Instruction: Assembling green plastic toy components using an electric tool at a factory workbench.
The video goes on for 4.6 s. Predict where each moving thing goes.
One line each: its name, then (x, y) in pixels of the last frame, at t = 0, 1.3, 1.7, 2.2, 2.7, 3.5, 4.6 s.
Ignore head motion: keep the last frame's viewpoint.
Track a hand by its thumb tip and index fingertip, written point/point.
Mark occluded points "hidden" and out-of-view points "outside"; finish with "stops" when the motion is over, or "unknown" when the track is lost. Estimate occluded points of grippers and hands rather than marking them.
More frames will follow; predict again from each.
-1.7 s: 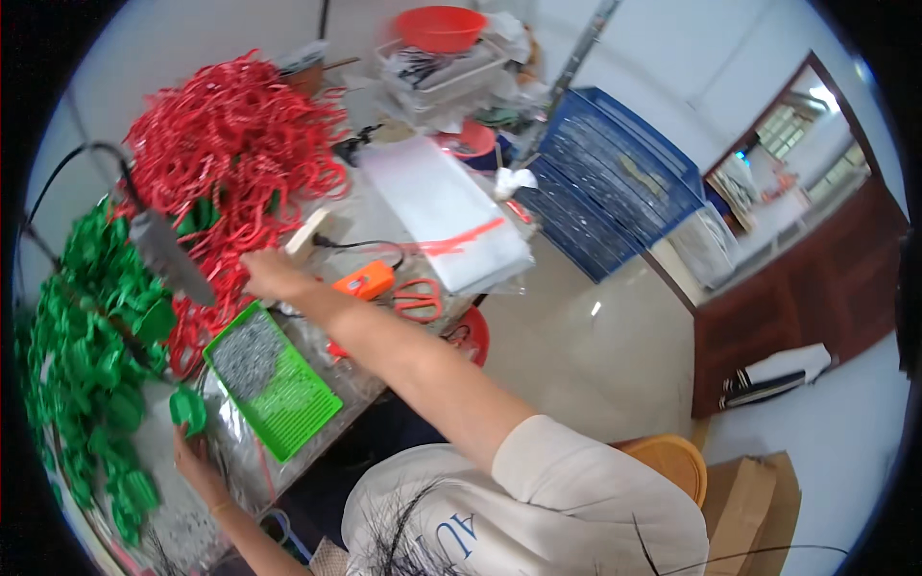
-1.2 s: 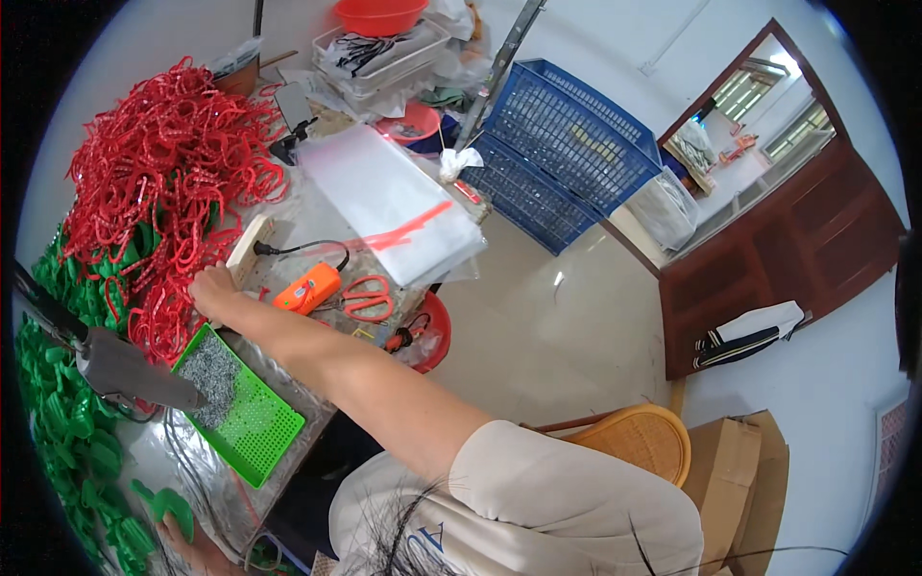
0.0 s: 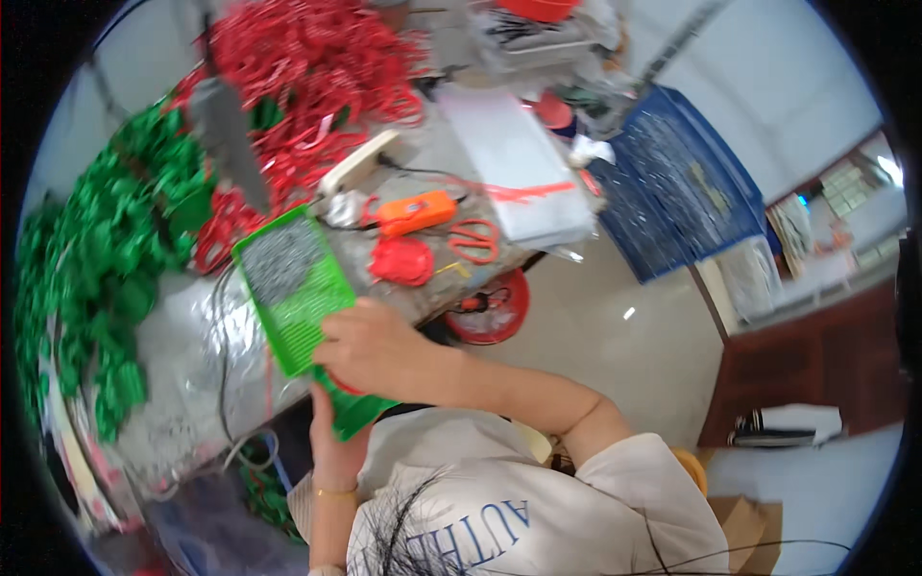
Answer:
green plastic toy jaw shell: (354, 410) (356, 388) (338, 385) (336, 385) (340, 386) (347, 398) (351, 394)
red U-shaped toy teeth strip: (343, 383) (337, 328) (348, 357) (351, 359) (359, 358) (330, 370) (330, 366)
gray electric screwdriver: (228, 137) (228, 137) (228, 137) (228, 137) (228, 137) (228, 137) (253, 184)
left hand: (310, 385)/(334, 359) (322, 387)/(353, 356) (315, 409)/(331, 355) (322, 414)/(322, 348) (330, 414)/(324, 349) (321, 410)/(332, 359) (317, 396)/(360, 365)
right hand: (334, 374)/(334, 368) (365, 313)/(359, 303) (361, 348)/(358, 342) (364, 349)/(365, 345) (367, 349)/(369, 345) (366, 371)/(364, 353) (231, 260)/(223, 232)

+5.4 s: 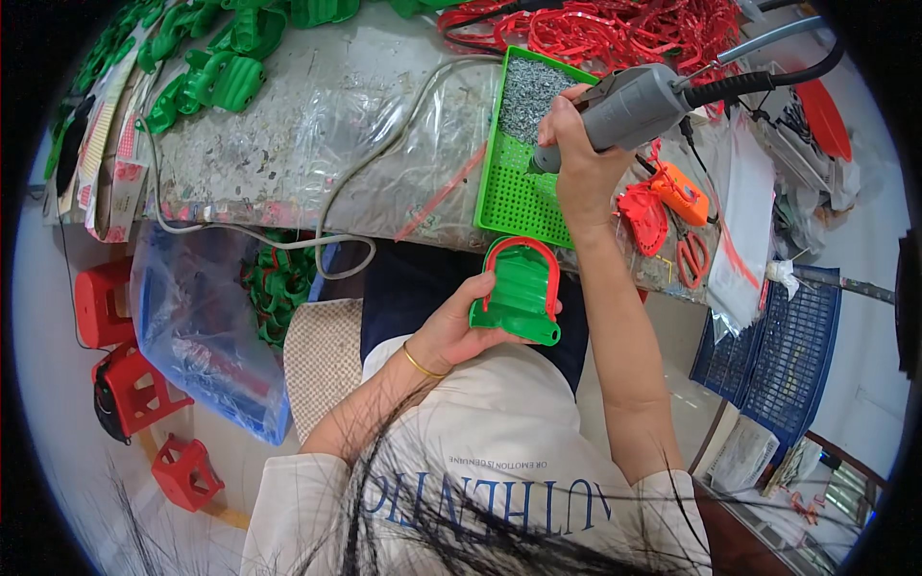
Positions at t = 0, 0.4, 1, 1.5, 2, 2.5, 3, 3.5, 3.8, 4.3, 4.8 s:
green plastic toy jaw shell: (519, 292) (516, 293) (511, 292) (507, 290) (512, 283) (504, 272) (508, 276) (511, 285) (511, 282) (498, 299) (513, 294)
red U-shaped toy teeth strip: (521, 251) (519, 249) (514, 247) (511, 246) (514, 236) (522, 250) (519, 250) (515, 249) (513, 246) (499, 259) (517, 248)
gray electric screwdriver: (622, 115) (619, 115) (684, 183) (745, 116) (697, 57) (697, 57) (697, 57) (697, 57) (697, 57) (697, 57) (731, 66)
right hand: (556, 103)/(565, 97) (553, 104)/(562, 101) (598, 156)/(604, 135) (677, 80)/(675, 61) (681, 162)/(690, 150) (554, 257)/(554, 249) unknown

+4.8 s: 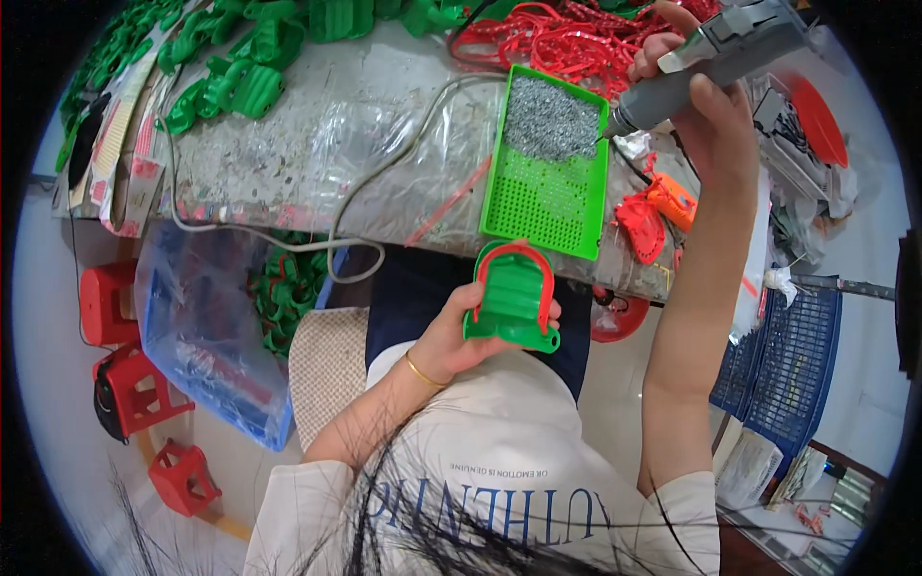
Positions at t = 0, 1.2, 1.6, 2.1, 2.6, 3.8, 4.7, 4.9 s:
green plastic toy jaw shell: (513, 298) (543, 289) (541, 291) (540, 299) (525, 299) (513, 292) (521, 304) (516, 302)
red U-shaped toy teeth strip: (516, 255) (546, 240) (543, 244) (542, 251) (529, 254) (515, 248) (521, 261) (517, 258)
gray electric screwdriver: (706, 72) (704, 167) (700, 176) (711, 203) (639, 141) (696, 245) (692, 289) (702, 194)
left hand: (483, 282)/(536, 262) (512, 260)/(572, 261) (510, 268)/(566, 263) (510, 274)/(564, 274) (494, 273)/(553, 278) (482, 273)/(540, 266) (484, 277)/(536, 276) (483, 276)/(543, 281)
right hand: (701, 83)/(670, 29) (620, 154)/(618, 127) (611, 161)/(615, 139) (625, 187)/(632, 154) (574, 138)/(583, 125) (617, 234)/(615, 198) (619, 282)/(630, 237) (618, 181)/(627, 150)

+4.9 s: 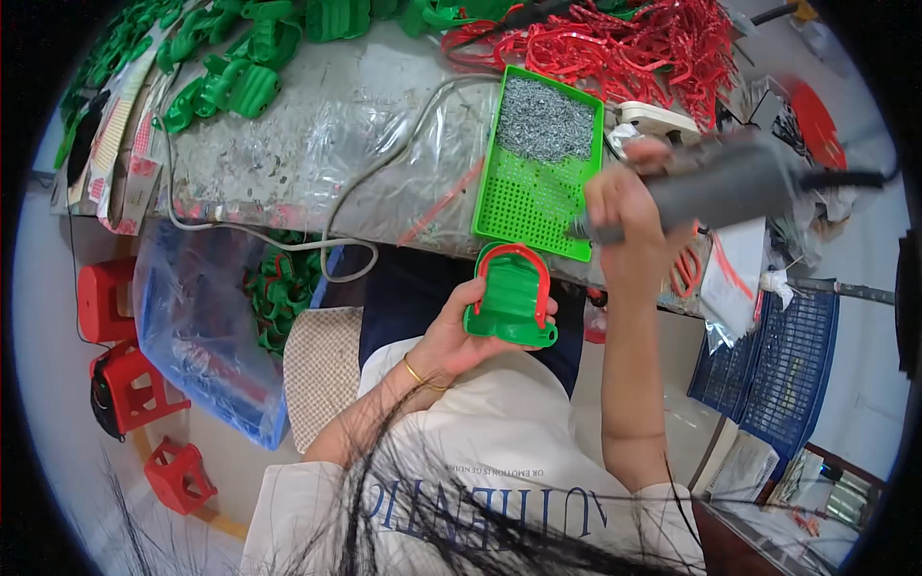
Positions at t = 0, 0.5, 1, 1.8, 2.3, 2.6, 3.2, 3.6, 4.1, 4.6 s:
gray electric screwdriver: (699, 193) (617, 122) (613, 127) (620, 130) (620, 134) (625, 135) (621, 135) (618, 134) (609, 130) (599, 131)
right hand: (615, 178)/(624, 148) (554, 119)/(564, 109) stops

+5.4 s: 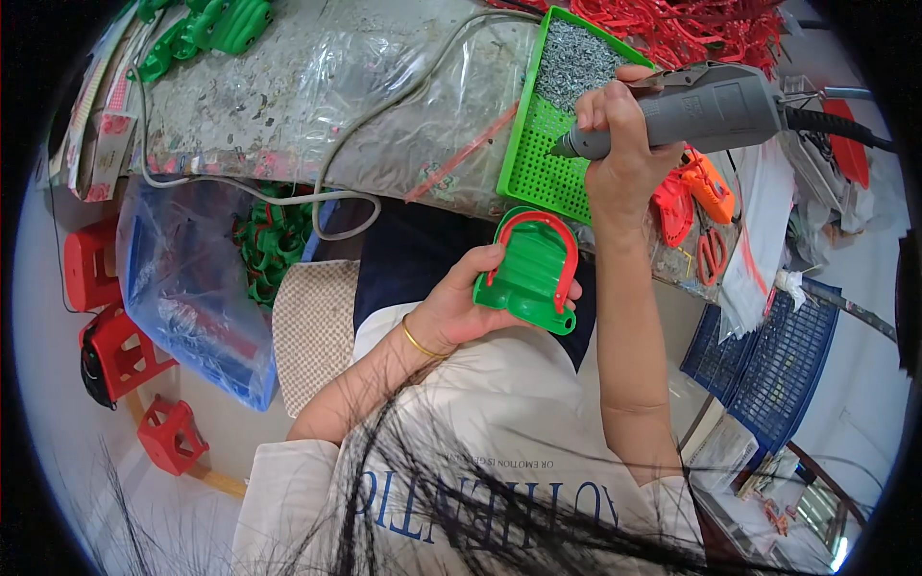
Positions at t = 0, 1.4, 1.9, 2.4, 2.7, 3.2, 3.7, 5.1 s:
green plastic toy jaw shell: (530, 271) (528, 270) (529, 271) (524, 269) (521, 270) (528, 283) (527, 295) hidden
red U-shaped toy teeth strip: (539, 223) (538, 223) (537, 223) (534, 219) (528, 216) (517, 220) (515, 228) hidden
gray electric screwdriver: (687, 115) (680, 118) (669, 115) (690, 116) (732, 192) (685, 245) (665, 274) hidden
left hand: (498, 239)/(561, 251) (500, 235)/(562, 248) (500, 235)/(561, 248) (495, 229)/(558, 240) (486, 221)/(559, 235) (494, 224)/(550, 226) (496, 232)/(551, 230) (314, 265)/(320, 244)
right hand: (609, 89)/(617, 74) (613, 89)/(619, 74) (596, 89)/(606, 75) (610, 79)/(621, 70) (654, 139)/(652, 96) (567, 204)/(567, 151) (552, 225)/(555, 175) (789, 188)/(792, 155)

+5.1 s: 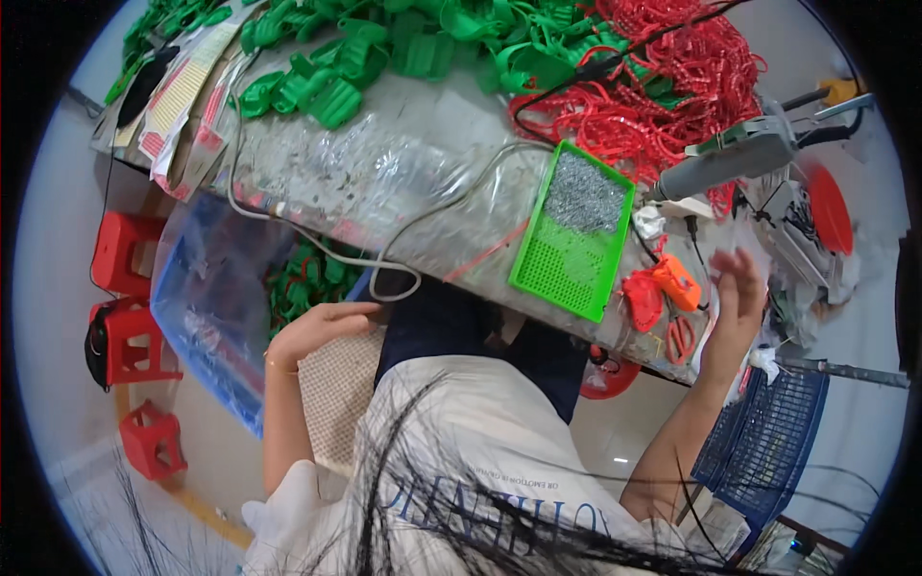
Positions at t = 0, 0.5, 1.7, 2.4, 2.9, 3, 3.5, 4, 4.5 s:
green plastic toy jaw shell: (333, 101) (350, 89) (576, 323) (541, 355) (520, 346) (515, 345) (528, 361) (524, 380) (524, 400)
red U-shaped toy teeth strip: hidden hidden hidden hidden hidden hidden (694, 281) (549, 343) (548, 381)
left hand: (363, 313)/(366, 300) (363, 100)/(346, 56) (564, 307)/(590, 309) (547, 322)/(573, 333) (505, 300)/(548, 308) (500, 301)/(545, 308) (512, 317)/(554, 325) (507, 344)/(542, 347) (517, 367)/(547, 371)
right hand: (726, 272)/(733, 247) (610, 330)/(613, 310) (595, 331)/(615, 305) (656, 173)/(661, 167) (654, 158)/(664, 159) (674, 156)/(681, 158) (689, 272)/(680, 261) (555, 340)/(557, 328) (559, 382)/(562, 371)

